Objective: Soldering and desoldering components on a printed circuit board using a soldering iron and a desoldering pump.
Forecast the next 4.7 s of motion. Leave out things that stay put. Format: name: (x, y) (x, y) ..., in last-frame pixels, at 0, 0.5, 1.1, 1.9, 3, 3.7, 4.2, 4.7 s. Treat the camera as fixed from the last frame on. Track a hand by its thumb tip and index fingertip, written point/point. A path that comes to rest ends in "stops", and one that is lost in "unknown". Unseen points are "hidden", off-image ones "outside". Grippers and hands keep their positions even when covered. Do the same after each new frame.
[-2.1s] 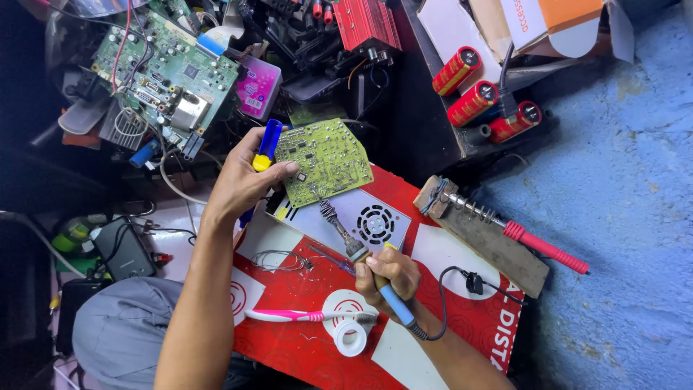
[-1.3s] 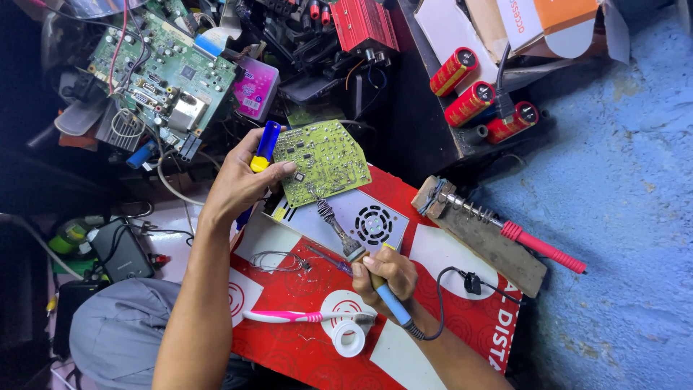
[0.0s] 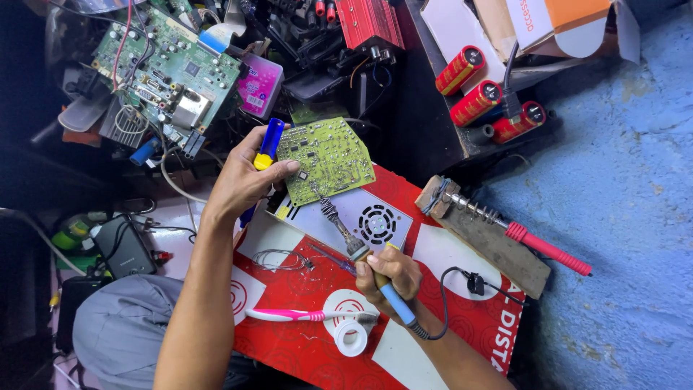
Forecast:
left hand: (298, 164)/(291, 132) (300, 165)/(290, 129) (299, 163)/(291, 126) (300, 164)/(293, 131) (299, 163)/(292, 131) (300, 167)/(280, 144) (300, 170)/(277, 142) (303, 171)/(295, 131)

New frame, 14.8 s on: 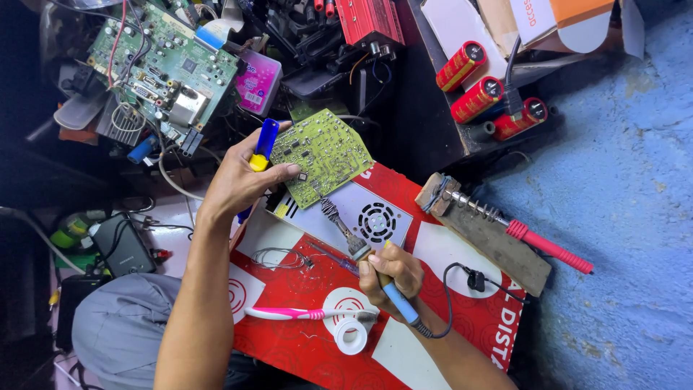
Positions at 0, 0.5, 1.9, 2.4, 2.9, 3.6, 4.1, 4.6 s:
right hand: (368, 260)/(375, 269) (369, 260)/(376, 266) (370, 258)/(377, 264) (369, 258)/(377, 263) (372, 256)/(381, 261) (362, 256)/(374, 258) (355, 261)/(362, 261) (353, 265)/(358, 266)

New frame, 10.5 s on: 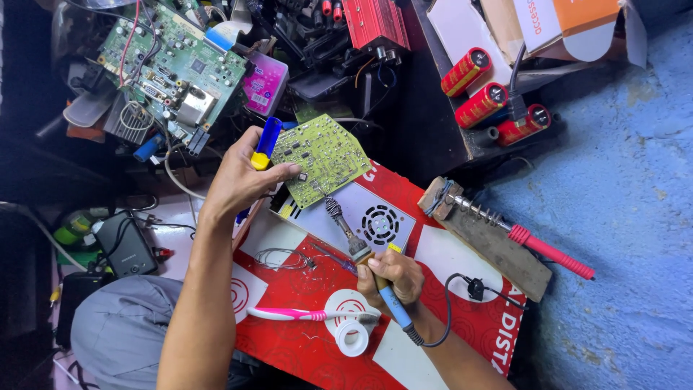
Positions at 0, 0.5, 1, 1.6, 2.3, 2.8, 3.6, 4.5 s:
blue and yellow desoldering pump: (261, 159) (261, 159) (263, 160) (263, 159) (264, 159) (264, 159) (264, 159) (249, 147)
left hand: (301, 166)/(281, 149) (302, 169)/(280, 151) (301, 169)/(283, 150) (302, 169)/(286, 145) (304, 169)/(286, 149) (302, 168)/(288, 149) (302, 166)/(290, 148) (271, 150)/(257, 127)

